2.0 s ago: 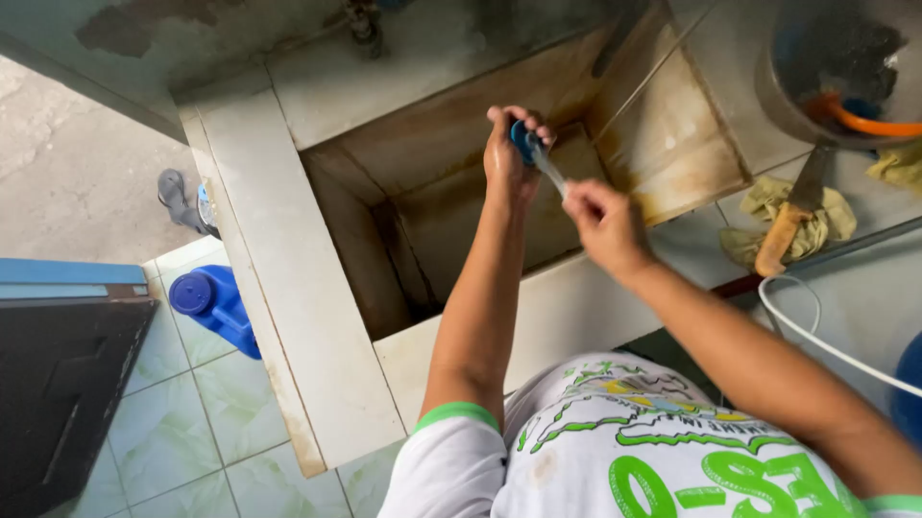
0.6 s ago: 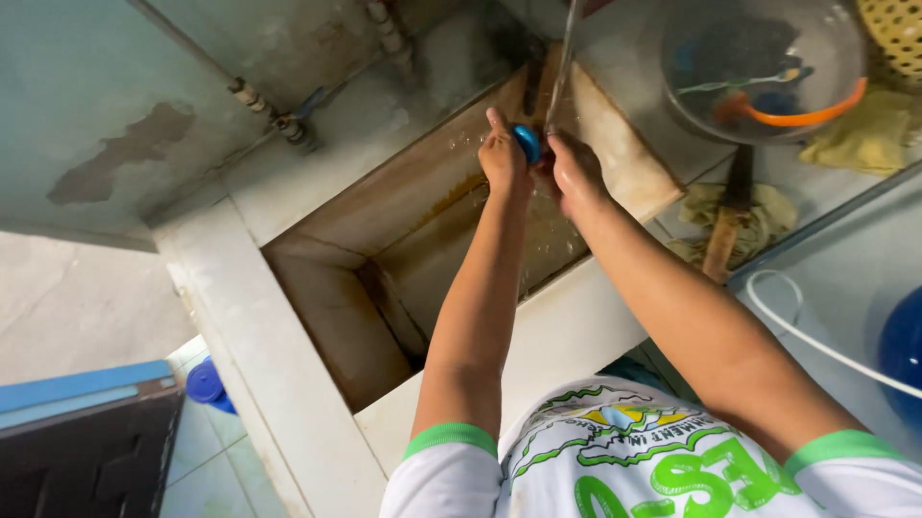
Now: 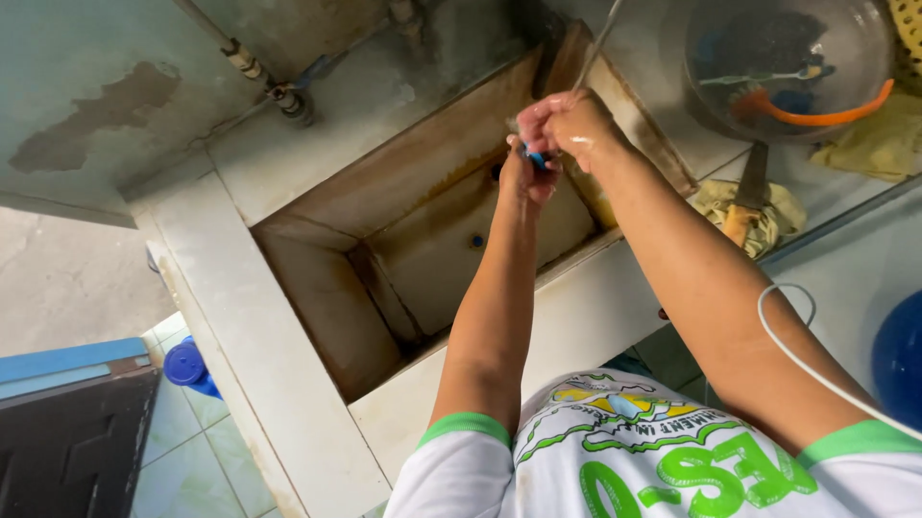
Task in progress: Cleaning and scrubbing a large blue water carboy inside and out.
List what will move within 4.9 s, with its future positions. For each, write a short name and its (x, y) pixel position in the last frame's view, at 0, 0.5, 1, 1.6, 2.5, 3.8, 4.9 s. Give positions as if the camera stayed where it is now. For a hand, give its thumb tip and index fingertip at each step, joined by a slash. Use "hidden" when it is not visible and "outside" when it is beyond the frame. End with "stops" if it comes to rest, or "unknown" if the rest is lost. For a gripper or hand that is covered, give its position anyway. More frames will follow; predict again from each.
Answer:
teal-blue bottle cap: (537, 155) (543, 138) (529, 149) (532, 156) (523, 154) (530, 128) (564, 140)
left hand: (509, 135)/(539, 133) (520, 119)/(551, 127) (519, 158)/(519, 155) (521, 159)/(532, 154) (530, 179)/(530, 167) (536, 127)/(535, 144) (554, 135)/(553, 128)
right hand: (549, 131)/(526, 119) (552, 140)/(544, 137) (534, 151)/(532, 132) (541, 171)/(542, 139) (532, 147)/(525, 153) (533, 108)/(523, 124) (576, 121)/(554, 123)

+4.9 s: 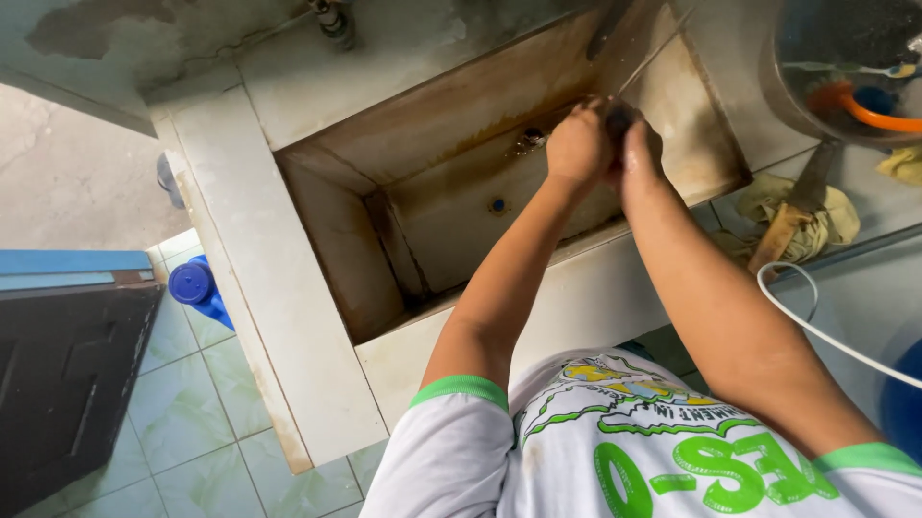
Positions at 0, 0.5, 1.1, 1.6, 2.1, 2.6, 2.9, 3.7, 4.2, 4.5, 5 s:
teal-blue bottle cap: (617, 121) (613, 127) (609, 136) (609, 139) outside hidden hidden hidden hidden hidden hidden
large blue water carboy: (905, 396) (905, 396) (905, 396) (905, 396) (905, 396) outside outside outside outside outside outside
left hand: (606, 115)/(606, 108) (608, 121)/(597, 106) (602, 134)/(594, 121) (587, 146)/(573, 130) (875, 241)/outside outside outside outside outside outside outside
right hand: (633, 103)/(609, 102) (611, 98)/(602, 95) (609, 112)/(593, 105) (582, 144)/(582, 120) outside outside outside outside outside outside outside

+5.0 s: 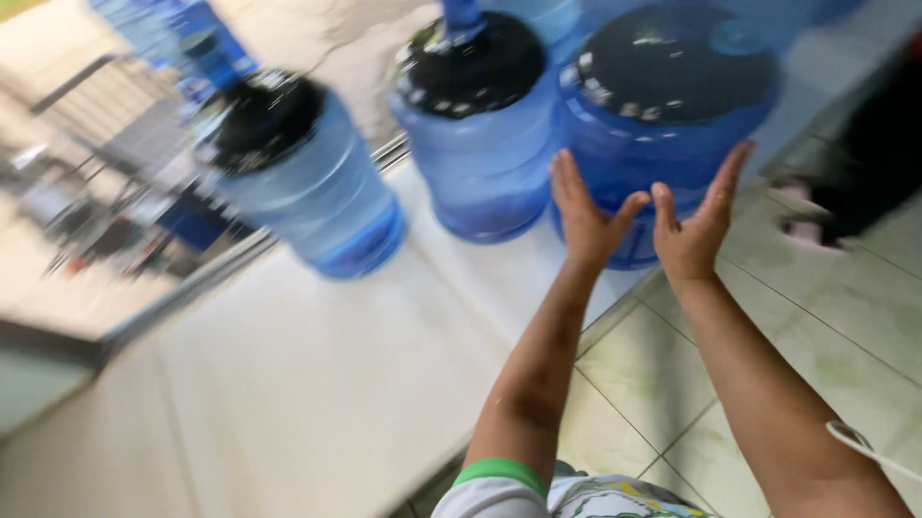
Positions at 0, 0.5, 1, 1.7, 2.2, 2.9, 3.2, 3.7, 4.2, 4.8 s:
large blue water carboy: (663, 122) (484, 183) stops
left hand: (646, 198)/(564, 153) (445, 345)/(376, 345) outside outside outside outside outside outside unknown
right hand: (656, 184)/(738, 145) (478, 350)/(494, 302) outside outside unknown

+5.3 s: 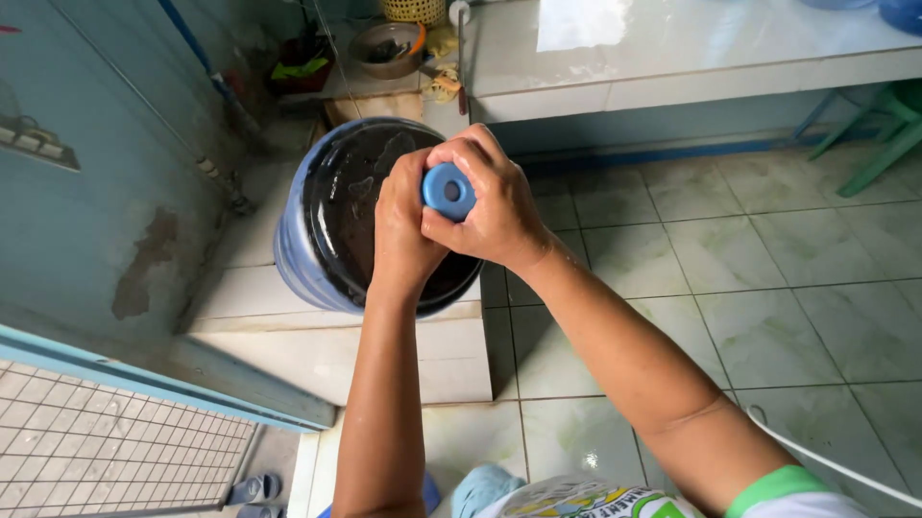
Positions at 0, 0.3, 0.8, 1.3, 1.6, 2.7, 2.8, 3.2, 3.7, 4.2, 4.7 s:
large blue water carboy with dark top: (375, 216) (375, 151) (369, 168) (356, 179) (362, 175) (354, 190) (355, 192) (374, 193) stops
light blue bottle cap: (449, 191) (437, 139) (424, 125) (400, 111) (403, 100) hidden hidden hidden hidden hidden hidden
knife with orange handle: (445, 79) (445, 79) (445, 79) (445, 79) (445, 79) (422, 136) (429, 141) (411, 188) stops
left hand: (457, 194)/(439, 157) (447, 149)/(438, 118) (377, 137)/(356, 137) (352, 161)/(332, 167) (357, 159)/(340, 157) (350, 197)/(331, 203) (350, 200)/(333, 208) (362, 217)/(355, 204) stops
right hand: (426, 209)/(434, 162) (425, 163)/(429, 123) (411, 137)/(425, 136) (403, 132)/(398, 124) (404, 121)/(400, 113) (423, 147)/(421, 127) (424, 143)/(425, 144) (411, 185)/(403, 190) stops

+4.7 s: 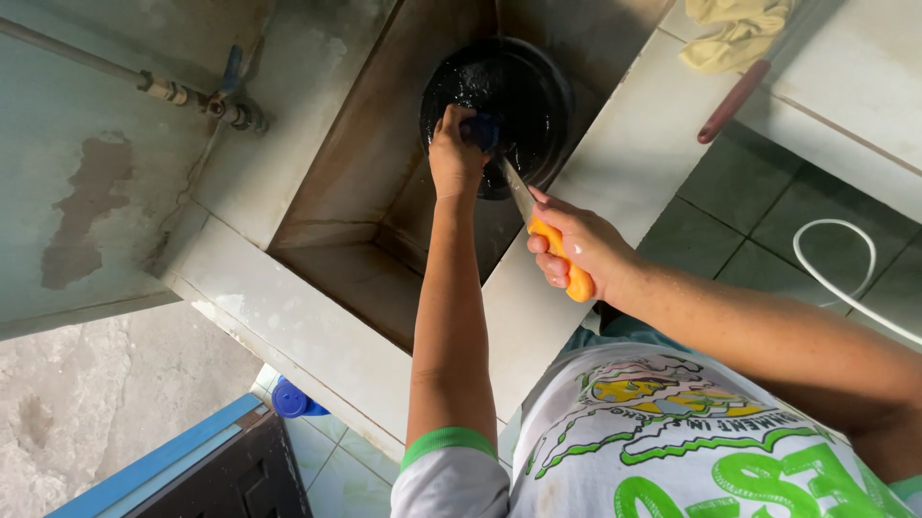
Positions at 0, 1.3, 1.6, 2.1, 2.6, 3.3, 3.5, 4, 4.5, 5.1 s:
large blue water carboy with dark top: (496, 115) (482, 120) (504, 118) (486, 101) (486, 101) (632, 5) (591, 30) (516, 114) (498, 102) (496, 128)
knife with orange handle: (537, 222) (507, 138) (526, 136) (794, 24) outside stops
blue plastic neck seal: (480, 134) (472, 132) (472, 123) outside hidden hidden hidden hidden hidden hidden
steel wool scourer: outside outside outside outside outside outside outside (537, 31) (542, 88) (485, 83)
left hand: (472, 146)/(471, 114) (483, 152)/(463, 128) (468, 122)/(455, 117) outside unknown
right hand: (540, 208)/(525, 188) (517, 170)/(500, 138) (542, 166)/(528, 128) (741, 80)/(761, 15) outside outside outside outside (532, 131)/(504, 106) (460, 70)/(449, 54)

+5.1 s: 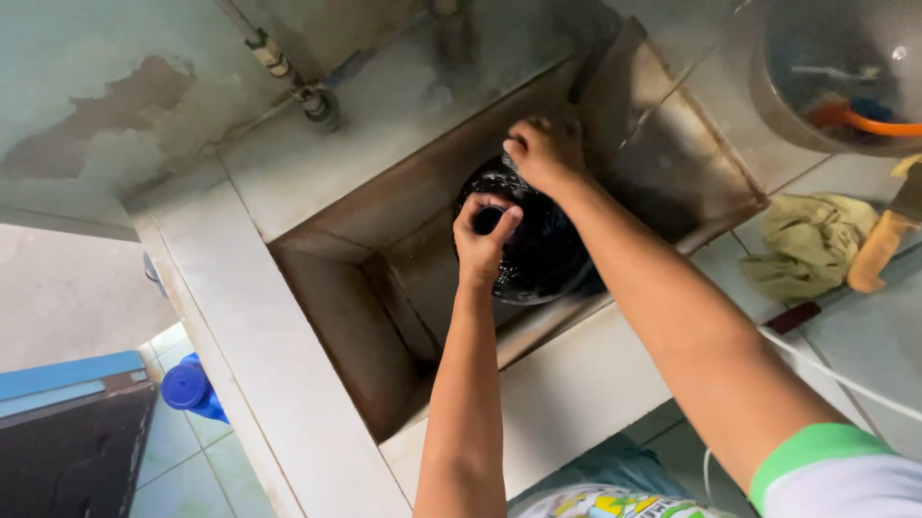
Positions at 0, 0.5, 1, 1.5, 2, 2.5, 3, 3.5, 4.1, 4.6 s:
large blue water carboy with dark top: (527, 230) (502, 243) (498, 254) (490, 255) (463, 259) (464, 265) (472, 263) (474, 261) (469, 257) (475, 263)
steel wool scourer: (519, 158) (479, 188) (452, 226) (418, 245) (461, 190) (462, 215) (481, 244) (509, 237) (464, 186) (503, 190)
left hand: (495, 186)/(484, 188) (459, 249)/(440, 235) (381, 263)/(383, 269) (363, 265)/(379, 272) (368, 261)/(376, 259) (362, 261)/(368, 262) (353, 272)/(371, 263) (362, 293)/(377, 276) (367, 271)/(376, 267) (371, 281)/(379, 276)
right hand: (509, 145)/(506, 127) (466, 213)/(466, 183) (443, 226)/(455, 194) (408, 247)/(404, 217) (445, 202)/(449, 187) (437, 239)/(447, 204) (472, 255)/(458, 227) (508, 260)/(492, 226) (443, 220)/(474, 202) (490, 209)/(490, 192)

